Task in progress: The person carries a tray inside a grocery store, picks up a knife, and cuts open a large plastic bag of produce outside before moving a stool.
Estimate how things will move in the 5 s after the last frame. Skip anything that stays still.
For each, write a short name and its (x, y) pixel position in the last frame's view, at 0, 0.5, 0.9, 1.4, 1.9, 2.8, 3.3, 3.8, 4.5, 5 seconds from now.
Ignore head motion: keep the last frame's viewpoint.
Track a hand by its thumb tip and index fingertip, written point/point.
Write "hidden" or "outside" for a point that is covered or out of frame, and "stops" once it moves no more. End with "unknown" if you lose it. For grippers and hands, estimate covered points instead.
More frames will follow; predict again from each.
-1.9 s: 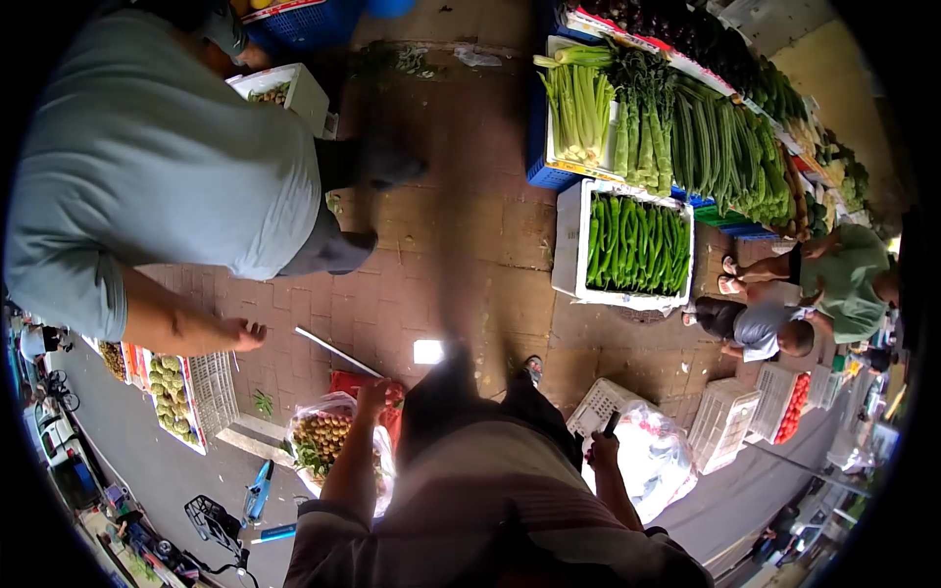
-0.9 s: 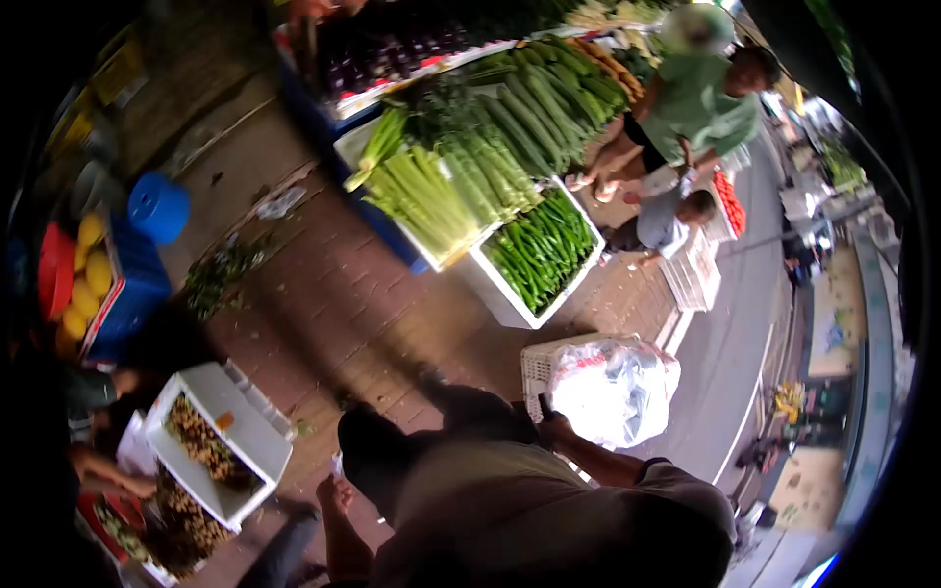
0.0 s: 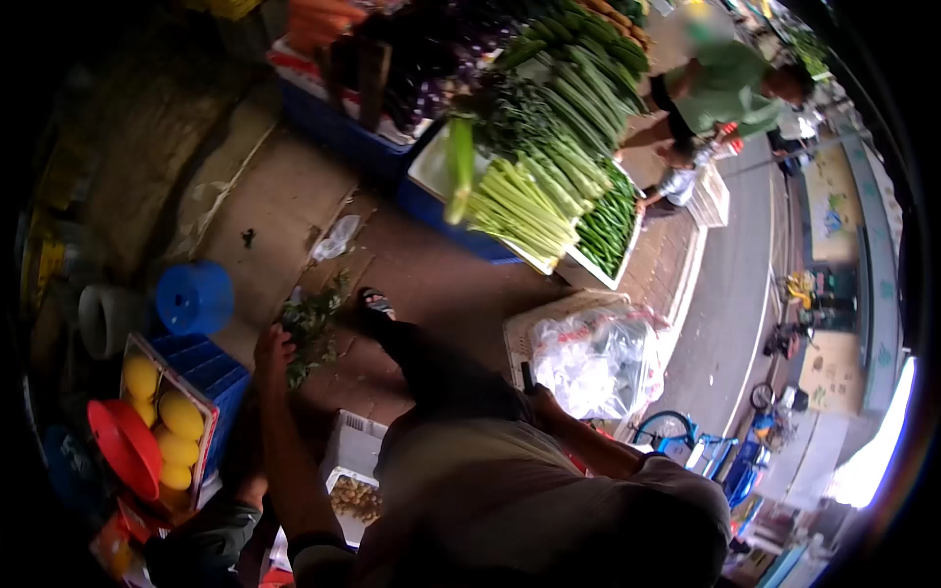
metal hook with dark handle: (526, 376) (410, 301) (312, 264) (261, 203) (234, 150) (255, 184) (257, 187) (250, 186) (216, 140) (169, 109)
beige plastic crate: (541, 345) (406, 276) (319, 244) (297, 171) (289, 141) hidden hidden hidden (284, 144) (205, 94)
large plastic bag of net-wrapped produce: (595, 360) (486, 304) (400, 281) (354, 211) (359, 182) (415, 284) (430, 289) (434, 280) (391, 263) (328, 239)
left hand: (280, 336)/(282, 333) (222, 381)/(227, 385) (126, 290)/(129, 289) (144, 147)/(148, 148) (234, 141)/(252, 148) (233, 162)/(232, 169) (235, 170)/(233, 175) (235, 175)/(238, 179) (200, 162)/(203, 162) (143, 129)/(145, 135)
right hand: (516, 395)/(522, 402) (394, 318)/(403, 326) (295, 288)/(301, 289) (239, 215)/(249, 231) (215, 157)/(238, 164) (318, 310)/(326, 309) (407, 287)/(423, 287) (379, 318)/(370, 320) (343, 312)/(336, 315) (281, 283)/(279, 294)

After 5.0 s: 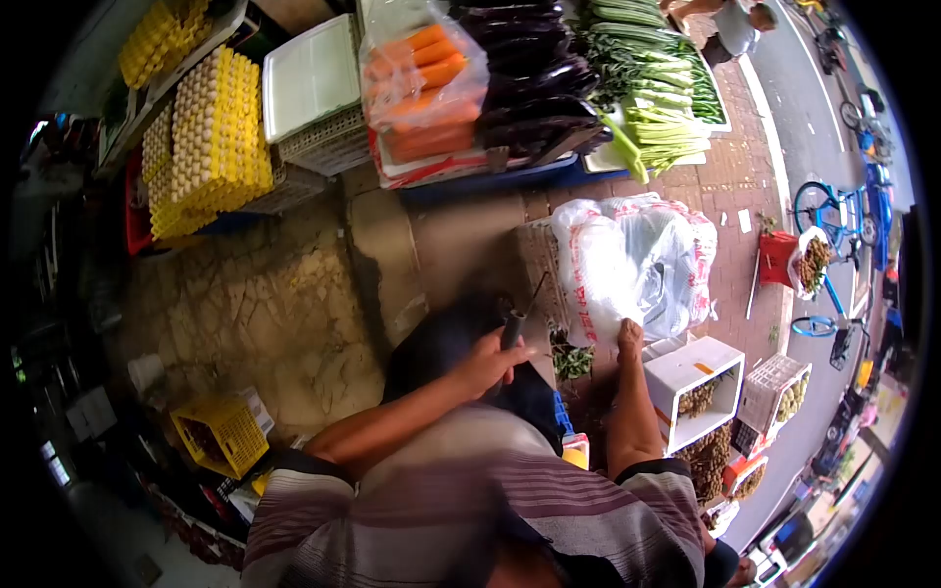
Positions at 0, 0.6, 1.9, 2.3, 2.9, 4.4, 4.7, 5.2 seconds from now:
metal hook with dark handle: (520, 315) (404, 287) (269, 316) (265, 323) (221, 330) (163, 329) (170, 327) (161, 338)
beige plastic crate: (551, 276) (447, 242) (357, 260) (351, 263) hidden hidden hidden hidden
large plastic bag of net-wrapped produce: (632, 269) (595, 259) (498, 278) (504, 278) (430, 299) (296, 326) stops
left hand: (530, 350)/(521, 350) (390, 316)/(386, 320) (275, 332)/(273, 338) (271, 335)/(269, 339) (224, 346)/(225, 345) (165, 337)/(170, 337) (172, 336)/(175, 338) (164, 346)/(166, 351)
right hand: (624, 319)/(621, 326) (590, 312)/(588, 320) (461, 338)/(460, 339) (480, 333)/(481, 340) (409, 357)/(411, 358) (287, 351)/(296, 353) stops

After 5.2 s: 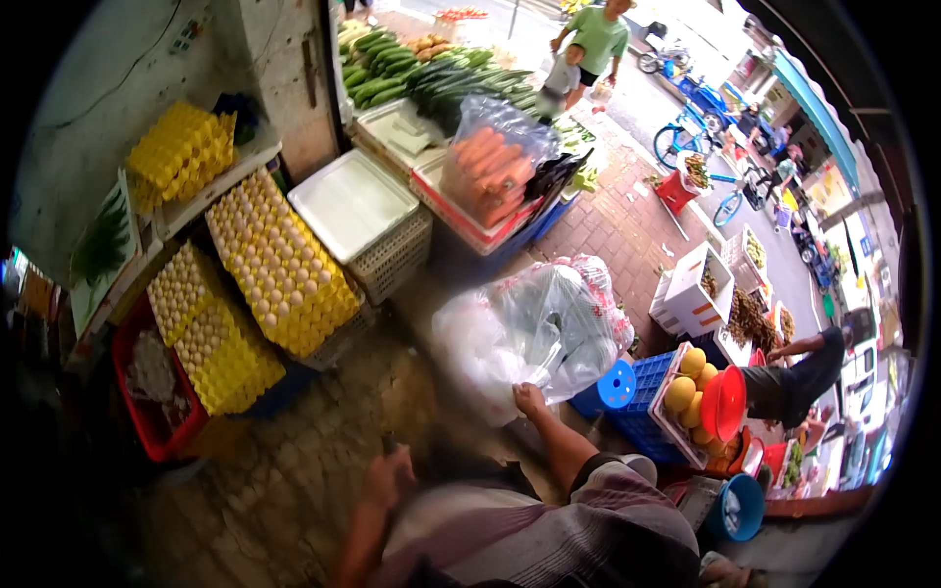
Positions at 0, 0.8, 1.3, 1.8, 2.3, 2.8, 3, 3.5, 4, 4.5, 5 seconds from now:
metal hook with dark handle: (390, 444) (372, 494) (320, 526) (267, 526) (218, 562) (183, 560) (175, 565) (144, 565) (118, 554) (115, 554) hidden
beige plastic crate: hidden (365, 472) (314, 506) (261, 506) (212, 535) (181, 551) (177, 560) (145, 561) (115, 545) (114, 548) hidden
large plastic bag of net-wrapped produce: (529, 335) (506, 368) (442, 425) (379, 443) (309, 506) (236, 511) (217, 522) (192, 538) (162, 532) (143, 544) (132, 526)
left hand: (402, 449)/(406, 458) (386, 507)/(389, 503) (327, 535)/(337, 528) (269, 533)/(281, 531) (218, 569)/(230, 567) (182, 567)/(190, 561) (176, 572)/(183, 569) (143, 571)/(149, 567) unknown
right hand: (513, 386)/(518, 392) (540, 415)/(534, 400) (445, 470)/(447, 461) (382, 471)/(386, 466) (313, 525)/(318, 525) (237, 516)/(241, 518) (209, 514)/(212, 516) (201, 550)/(204, 555) (176, 552)/(176, 557) (155, 560)/(157, 564) (144, 548)/(146, 550)

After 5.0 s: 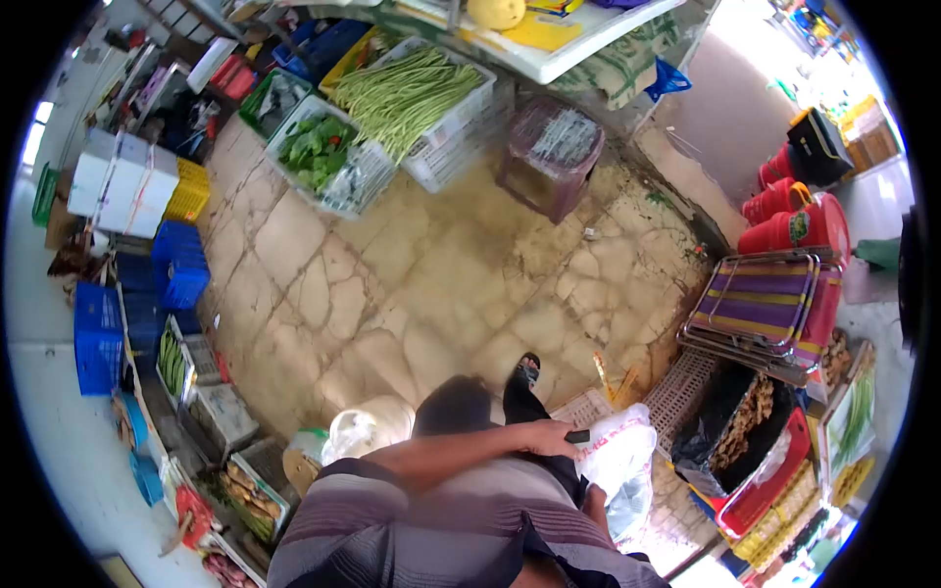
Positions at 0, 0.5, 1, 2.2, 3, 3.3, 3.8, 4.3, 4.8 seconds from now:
metal hook with dark handle: (578, 437) (538, 352) (569, 325) (589, 340) (598, 322) (611, 256) (558, 153) (500, 127) (480, 162)
beige plastic crate: (587, 416) (563, 335) (593, 330) (611, 327) (631, 319) (628, 284) (566, 275) (532, 207) (544, 210)
large plastic bag of net-wrapped produce: (622, 470) (592, 444) (591, 443) (601, 438) (601, 436) (621, 402) (624, 304) (597, 230) (589, 261)
left hand: (581, 458)/(572, 442) (533, 373)/(532, 361) (569, 346)/(552, 341) (588, 364)/(578, 358) (599, 340)/(591, 337) (615, 268)/(606, 269) (571, 158)/(560, 164) (516, 130)/(506, 137) (501, 163)/(491, 174)
right hand: (582, 485)/(583, 490) (531, 463)/(542, 460) (525, 450)/(533, 445) (540, 440)/(531, 443) (548, 440)/(542, 442) (599, 398)/(591, 399) (595, 259)/(591, 263) (571, 196)/(569, 199) (584, 277)/(581, 285)

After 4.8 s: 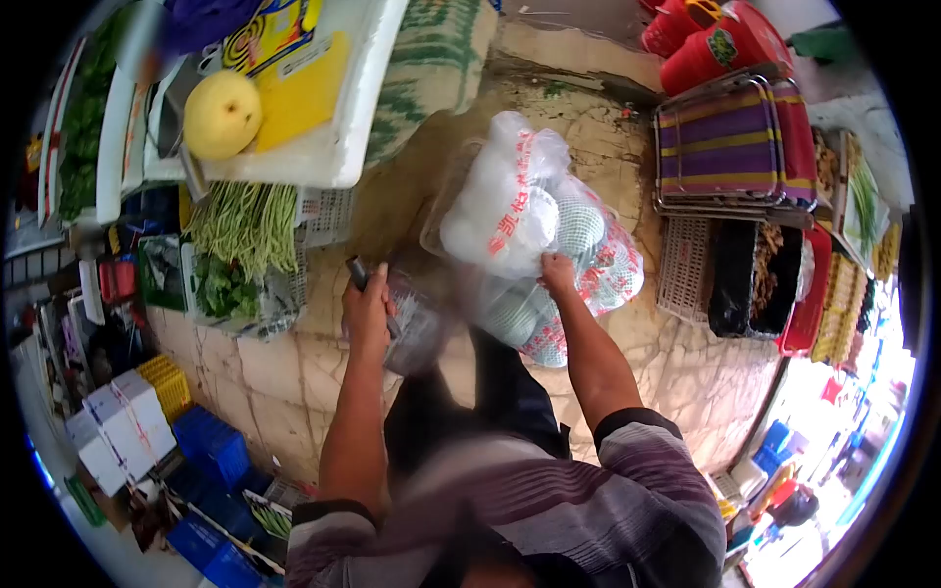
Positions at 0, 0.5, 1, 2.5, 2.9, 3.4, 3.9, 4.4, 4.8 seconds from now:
metal hook with dark handle: (366, 287) (383, 323) (342, 374) (391, 374) (428, 365) (494, 368) (470, 364) (465, 368) (526, 338)
beige plastic crate: (459, 206) (430, 222) stops
large plastic bag of net-wrapped produce: (537, 235) (529, 245) (521, 252) (520, 248) (540, 211) (540, 201) (528, 207) (505, 166) (513, 155)
purple plastic stool with taped seat: (410, 323) (384, 331) (368, 369) (383, 343) stops
left hand: (386, 269)/(386, 286) (396, 328)/(386, 323) (352, 399)/(348, 405) (404, 394)/(405, 403) (443, 386)/(443, 398) (505, 389)/(510, 401) (491, 374)/(499, 388) (488, 372)/(498, 381) (548, 350)/(562, 359)
right hand: (542, 257)/(545, 263) (536, 272)/(538, 277) (525, 274)/(528, 281) (531, 297)/(537, 294) (559, 271)/(561, 270) (580, 261)/(579, 254) (582, 253)/(573, 243) (549, 206)/(550, 197) (565, 187)/(547, 177)

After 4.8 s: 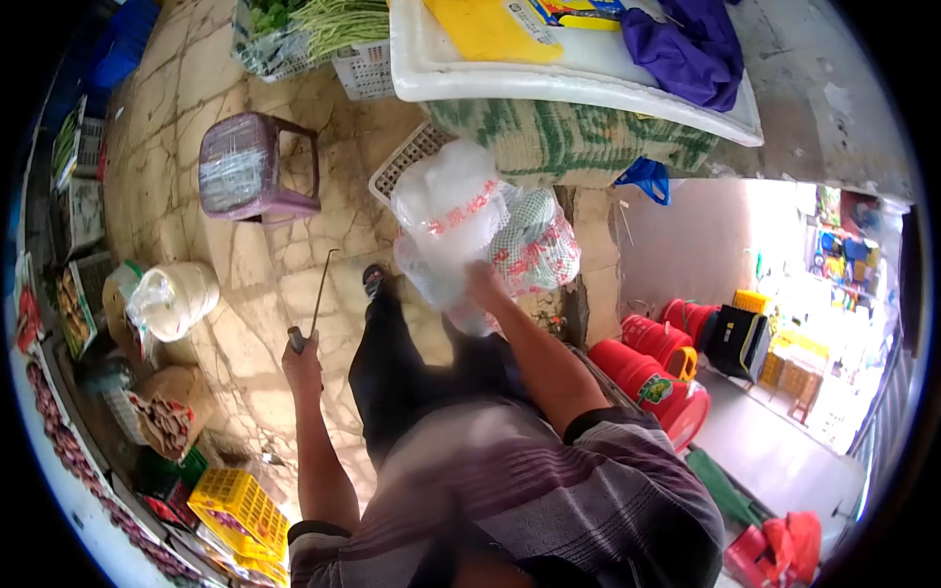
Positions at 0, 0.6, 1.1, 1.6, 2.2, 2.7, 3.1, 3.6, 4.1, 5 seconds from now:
metal hook with dark handle: (315, 309) (328, 321) (311, 327) (379, 338) (383, 355) (378, 356) (394, 351) (376, 360) (308, 393) hidden
large plastic bag of net-wrapped produce: (478, 232) (445, 223) (442, 201) (474, 179) (468, 172) (460, 169) (483, 137) (458, 149) (445, 129) hidden
purple plastic stool with taped seat: (256, 168) (256, 168) (256, 168) (256, 168) (256, 168) (256, 168) (256, 168) (256, 168) (256, 168) (270, 180)
left hand: (313, 334)/(311, 351) (336, 343)/(336, 359) (326, 342)/(331, 356) (398, 353)/(403, 365) (401, 367)/(409, 378) (400, 372)/(408, 381) (413, 361)/(423, 367) (395, 371)/(403, 379) (324, 395)/(330, 396) (353, 463)/(362, 457)
right hand: (465, 289)/(468, 269) (466, 277)/(467, 270) (468, 239)/(479, 237) (503, 208)/(507, 200) (494, 205)/(499, 209) (494, 209)/(491, 201) (530, 171)/(531, 160) (505, 174)/(519, 152) (378, 225)/(382, 225) (216, 310)/(222, 313)

